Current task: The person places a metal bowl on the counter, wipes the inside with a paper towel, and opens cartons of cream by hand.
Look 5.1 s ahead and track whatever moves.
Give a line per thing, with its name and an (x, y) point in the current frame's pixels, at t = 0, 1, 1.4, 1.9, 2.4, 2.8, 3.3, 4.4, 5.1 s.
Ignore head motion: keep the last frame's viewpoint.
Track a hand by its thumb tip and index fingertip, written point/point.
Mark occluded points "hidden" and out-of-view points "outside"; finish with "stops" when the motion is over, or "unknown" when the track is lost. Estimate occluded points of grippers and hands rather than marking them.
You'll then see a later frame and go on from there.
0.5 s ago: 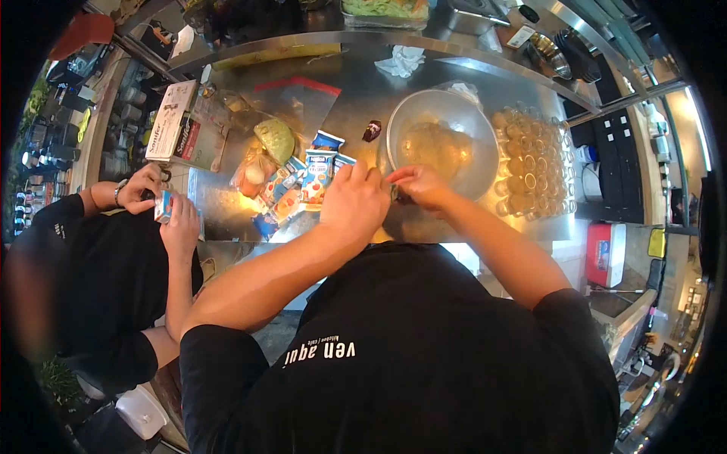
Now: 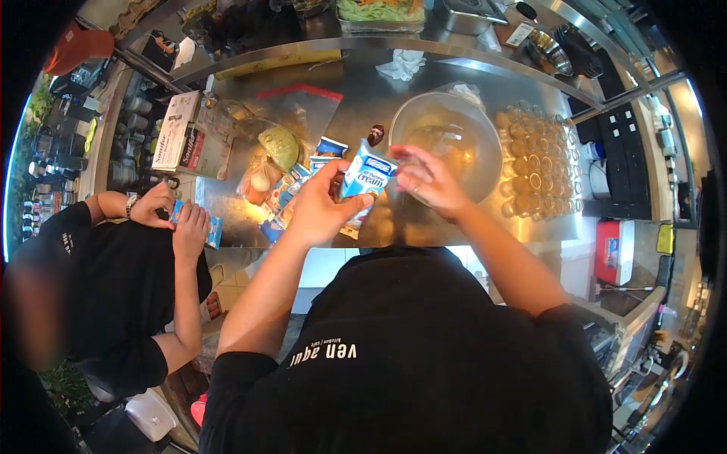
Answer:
blue and white Nestlé cream carton: (366, 182) (350, 150) (347, 149) (342, 145) (339, 148) (350, 139) (345, 146) (372, 158) (367, 166)
left hand: (368, 201)/(361, 175) (343, 144)/(362, 148) (369, 151)/(363, 145) (342, 140)/(356, 134) (358, 147)/(358, 134) (373, 151)/(368, 142) (375, 175)/(362, 159) (371, 210)/(357, 201) (376, 184)/(376, 179)
right hand: (399, 172)/(395, 150) (396, 166)/(391, 139) (405, 167)/(397, 146) (389, 164)/(390, 138) (393, 164)/(388, 142) (397, 164)/(395, 151) (392, 170)/(386, 175) (371, 201)/(371, 191) (381, 181)/(388, 181)

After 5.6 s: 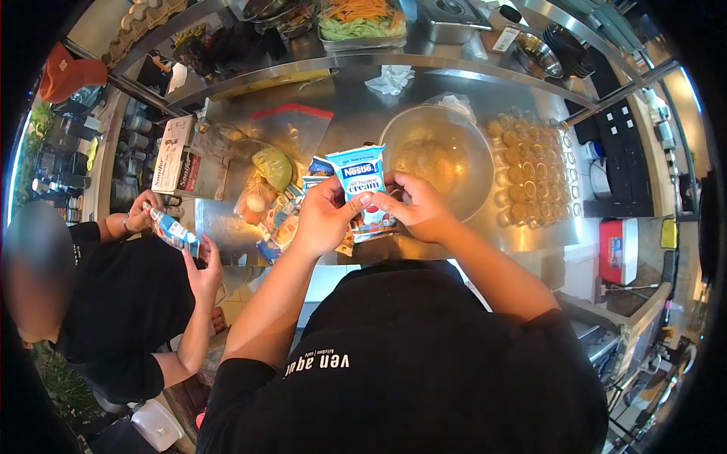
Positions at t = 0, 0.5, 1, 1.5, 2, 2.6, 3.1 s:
blue and white Nestlé cream carton: (365, 191) (362, 198) (358, 208) (366, 213) (351, 223) stops
left hand: (370, 196)/(370, 188) (360, 189)/(364, 184) (358, 198)/(357, 192) (364, 225)/(358, 214) (309, 200)/(293, 186) (381, 124)/(383, 118) (380, 102)/(381, 94)
right hand: (372, 200)/(376, 196) (367, 198)/(371, 195) (364, 205)/(369, 199) (373, 207)/(375, 201) (463, 240)/(464, 222) (511, 304)/(515, 293) (521, 308)/(525, 296)

